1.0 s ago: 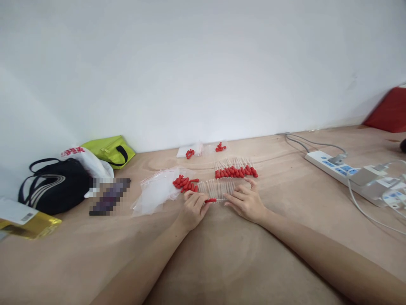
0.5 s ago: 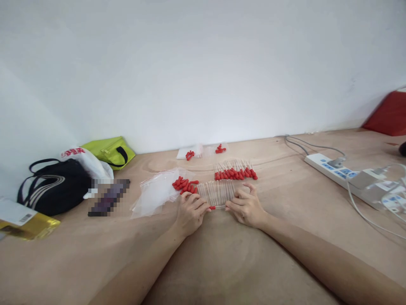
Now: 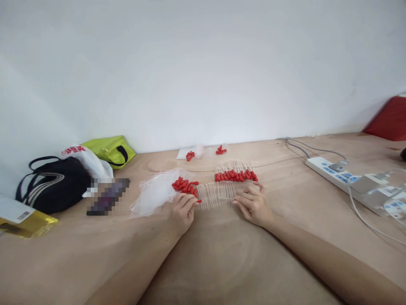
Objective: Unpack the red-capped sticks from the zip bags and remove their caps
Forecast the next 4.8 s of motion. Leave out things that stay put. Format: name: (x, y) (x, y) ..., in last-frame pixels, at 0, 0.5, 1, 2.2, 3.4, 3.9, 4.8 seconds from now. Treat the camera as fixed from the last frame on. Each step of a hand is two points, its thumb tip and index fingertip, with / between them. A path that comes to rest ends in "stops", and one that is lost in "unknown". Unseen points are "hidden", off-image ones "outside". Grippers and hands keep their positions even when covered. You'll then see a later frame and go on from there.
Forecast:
red cap: (199, 201) (180, 179) hidden hidden hidden hidden hidden
thin clear stick: (231, 201) (219, 192) hidden hidden hidden hidden hidden
red cap: hidden hidden hidden (211, 176) (217, 207) (204, 198) hidden
thin clear stick: hidden hidden hidden (215, 169) (223, 207) (229, 198) hidden
left hand: (198, 202)/(202, 201) (183, 178)/(181, 175) (214, 210)/(208, 191) (213, 177)/(210, 179) (217, 207)/(215, 209) (201, 199)/(204, 196) (218, 210)/(210, 192)
right hand: (234, 202)/(233, 203) (221, 187)/(218, 187) (210, 200)/(216, 196) (244, 184)/(242, 184) (228, 207)/(227, 208) (235, 198)/(232, 197) (210, 200)/(215, 191)

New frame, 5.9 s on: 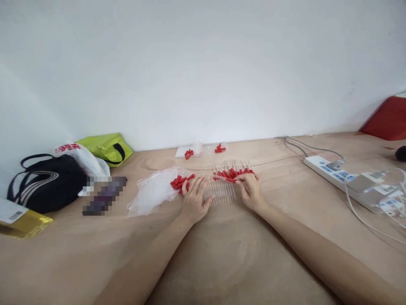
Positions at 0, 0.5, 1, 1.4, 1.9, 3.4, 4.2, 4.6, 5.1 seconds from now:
red cap: (230, 180) (228, 197) (226, 203) (225, 205) (244, 186) hidden hidden hidden hidden
thin clear stick: (220, 177) (218, 199) (217, 204) (217, 206) (197, 187) hidden hidden hidden hidden
red cap: hidden hidden hidden hidden hidden (235, 187) (225, 203) (226, 204) (247, 183)
thin clear stick: hidden hidden hidden hidden hidden (226, 184) (218, 203) (218, 204) (197, 185)
left hand: (212, 195)/(210, 179) (213, 199)/(214, 200) (213, 203)/(213, 206) (213, 204)/(213, 207) (193, 198)/(199, 190) (203, 199)/(205, 184) (215, 202)/(216, 204) (214, 202)/(214, 206) (194, 194)/(200, 184)
right hand: (239, 181)/(235, 182) (227, 201)/(225, 193) (226, 206)/(225, 204) (227, 206)/(227, 208) (249, 190)/(242, 183) (241, 189)/(237, 187) (227, 204)/(225, 203) (232, 204)/(228, 205) (253, 187)/(246, 179)

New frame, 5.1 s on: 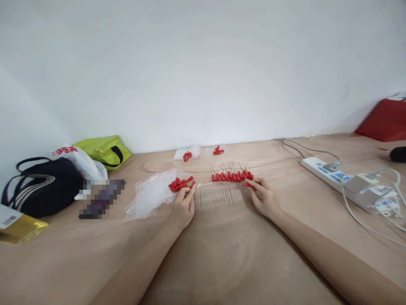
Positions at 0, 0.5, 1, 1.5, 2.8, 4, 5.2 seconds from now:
red cap: hidden hidden hidden (234, 178) (222, 204) (237, 197) (250, 186)
thin clear stick: hidden hidden hidden hidden (214, 205) (205, 201) hidden
left hand: (193, 196)/(198, 186) (196, 195)/(200, 194) (206, 210)/(204, 194) (205, 211)/(205, 195) (210, 204)/(212, 205) (198, 201)/(203, 199) (202, 207)/(206, 191)
right hand: (251, 189)/(244, 181) (253, 183)/(257, 184) (253, 183)/(254, 187) (233, 180)/(232, 177) (224, 206)/(220, 202) (240, 200)/(236, 199) (245, 186)/(244, 187)

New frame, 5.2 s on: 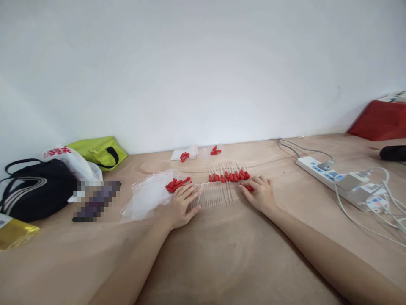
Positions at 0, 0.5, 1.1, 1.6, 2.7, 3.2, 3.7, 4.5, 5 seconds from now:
red cap: hidden (218, 179) (224, 189) (222, 202) (221, 208) (249, 180) (250, 185) hidden hidden
thin clear stick: hidden hidden (213, 187) (213, 204) (214, 209) (198, 185) (201, 190) hidden hidden
left hand: (200, 208)/(204, 192) (199, 208)/(205, 195) (200, 203)/(204, 189) (212, 205)/(215, 204) (207, 208)/(208, 209) (192, 193)/(199, 184) (202, 198)/(206, 196) (203, 208)/(207, 198) (198, 201)/(200, 185)
right hand: (242, 186)/(242, 187) (215, 179)/(218, 179) (229, 191)/(225, 189) (222, 207)/(219, 200) (226, 210)/(225, 211) (248, 183)/(247, 180) (247, 185)/(251, 187) (237, 180)/(236, 177) (241, 179)/(235, 176)

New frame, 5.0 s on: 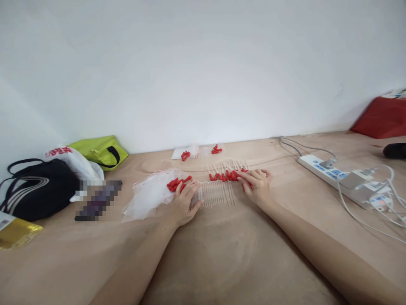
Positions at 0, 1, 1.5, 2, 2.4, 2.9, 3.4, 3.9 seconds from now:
red cap: (240, 176) (219, 204) (244, 186) (249, 182) (252, 183) (251, 184) hidden hidden
thin clear stick: (231, 171) (213, 205) (195, 190) (202, 188) (205, 191) hidden hidden hidden
red cap: hidden hidden hidden hidden hidden hidden (222, 177) (227, 187)
left hand: (199, 200)/(201, 184) (205, 203)/(210, 204) (193, 196)/(197, 189) (201, 193)/(209, 186) (211, 205)/(212, 192) (208, 206)/(211, 196) (207, 207)/(208, 192) (202, 197)/(204, 185)
right hand: (242, 178)/(236, 174) (224, 202)/(223, 204) (245, 186)/(243, 183) (251, 183)/(253, 183) (247, 183)/(252, 184) (245, 184)/(248, 183) (220, 177)/(223, 178) (231, 188)/(227, 186)

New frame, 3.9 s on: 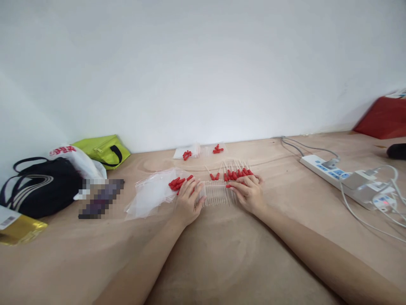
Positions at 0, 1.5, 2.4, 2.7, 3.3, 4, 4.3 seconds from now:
red cap: (229, 186) (226, 207) (250, 182) (252, 184) hidden hidden hidden
thin clear stick: (219, 185) (219, 208) (202, 187) (208, 191) hidden hidden hidden
red cap: (217, 176) (217, 176) (217, 176) (217, 176) (217, 176) (217, 175) (230, 193)
thin clear stick: hidden hidden hidden hidden hidden (216, 166) (218, 190)
left hand: (204, 196)/(206, 184) (216, 207)/(217, 209) (201, 188)/(208, 182) (210, 197)/(213, 194) (213, 205)/(215, 195) (208, 202)/(211, 191) (210, 197)/(213, 185)
right hand: (232, 187)/(229, 185) (229, 209)/(230, 211) (247, 182)/(250, 183) (244, 184)/(247, 185) (226, 175)/(228, 180) (218, 169)/(221, 171) (228, 193)/(233, 194)

